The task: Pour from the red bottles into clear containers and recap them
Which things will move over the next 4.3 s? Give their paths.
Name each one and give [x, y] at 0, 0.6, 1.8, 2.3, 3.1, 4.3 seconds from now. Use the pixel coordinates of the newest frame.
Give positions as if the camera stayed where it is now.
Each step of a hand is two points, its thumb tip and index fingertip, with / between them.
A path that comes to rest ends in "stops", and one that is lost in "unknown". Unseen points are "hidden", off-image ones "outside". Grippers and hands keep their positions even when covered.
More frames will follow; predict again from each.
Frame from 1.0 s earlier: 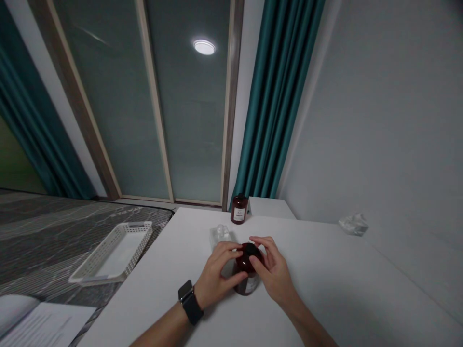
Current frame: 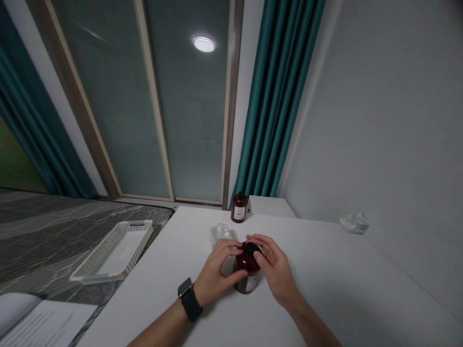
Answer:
red bottle with black cap and white label: [247, 268] [247, 268] [246, 265] [244, 260] [255, 218] [255, 209]
left hand: [247, 272]/[246, 255] [247, 271]/[245, 255] [241, 265]/[242, 251] [234, 256]/[239, 252] [235, 264]/[239, 269] [215, 246]/[214, 227]
right hand: [255, 251]/[252, 238] [255, 250]/[251, 237] [257, 252]/[250, 241] [250, 259]/[253, 244] [258, 214]/[261, 207] [236, 245]/[229, 235]

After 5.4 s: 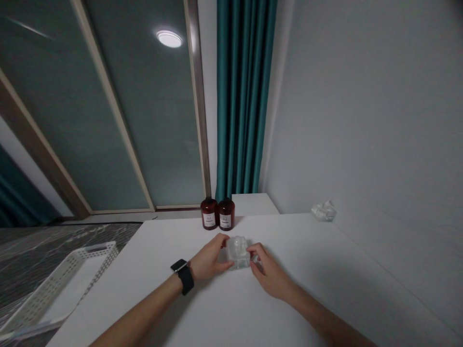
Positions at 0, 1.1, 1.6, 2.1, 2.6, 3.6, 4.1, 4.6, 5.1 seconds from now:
clear glass container: [238, 253] [290, 224] [303, 212] [307, 210] [308, 211] stops
left hand: [231, 264]/[232, 243] [282, 236]/[283, 219] [298, 221]/[297, 208] [304, 222]/[300, 207] [306, 222]/[302, 207] [305, 222]/[299, 203] [300, 214]/[301, 211] [281, 219]/[284, 223] [252, 220]/[254, 224]
right hand: [253, 263]/[245, 253] [315, 231]/[315, 221] [328, 228]/[330, 222] [326, 229]/[330, 222] [328, 229]/[333, 223] [327, 229]/[330, 222] [322, 229]/[327, 221] [313, 231]/[311, 223] [280, 224]/[279, 220]

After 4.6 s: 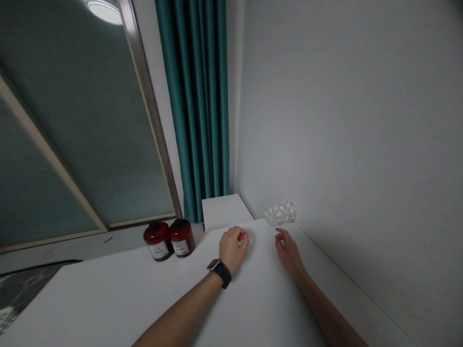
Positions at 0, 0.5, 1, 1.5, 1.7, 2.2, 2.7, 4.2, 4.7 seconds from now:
red bottle with black cap and white label: [182, 238] [182, 238] [182, 238] [186, 239] [185, 239] [162, 246] [112, 258] [90, 260] [80, 261]
red bottle with black cap and white label: [159, 241] [159, 241] [159, 241] [166, 243] [166, 243] [140, 250] [86, 267] [58, 270] [41, 273]
left hand: [244, 235]/[246, 239] [207, 247]/[210, 252] [143, 253]/[139, 235] [162, 264]/[160, 238] [162, 264]/[162, 239] [136, 271]/[136, 252] [79, 292]/[82, 268] [58, 295]/[51, 269] [12, 306]/[14, 292]
right hand: [277, 240]/[275, 231] [244, 239]/[243, 233] [198, 246]/[200, 229] [192, 257]/[195, 230] [192, 257]/[193, 233] [171, 262]/[171, 239] [124, 275]/[125, 249] [104, 278]/[111, 246] [102, 286]/[109, 250]

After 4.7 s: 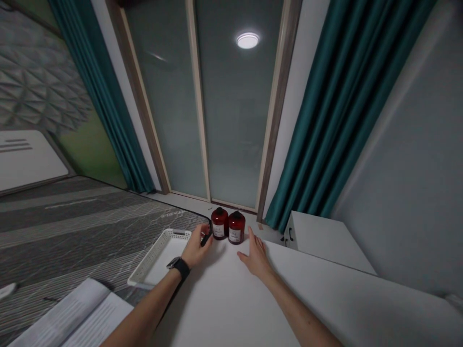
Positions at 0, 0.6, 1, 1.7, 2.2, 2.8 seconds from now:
left hand: [210, 236]/[210, 228] [241, 275]/[245, 272] [273, 307]/[277, 297] [272, 314]/[278, 307] stops
right hand: [241, 252]/[247, 227] [269, 277]/[260, 273] [301, 310]/[290, 306] [306, 321]/[293, 316] [305, 323]/[292, 320] [302, 326]/[291, 320]

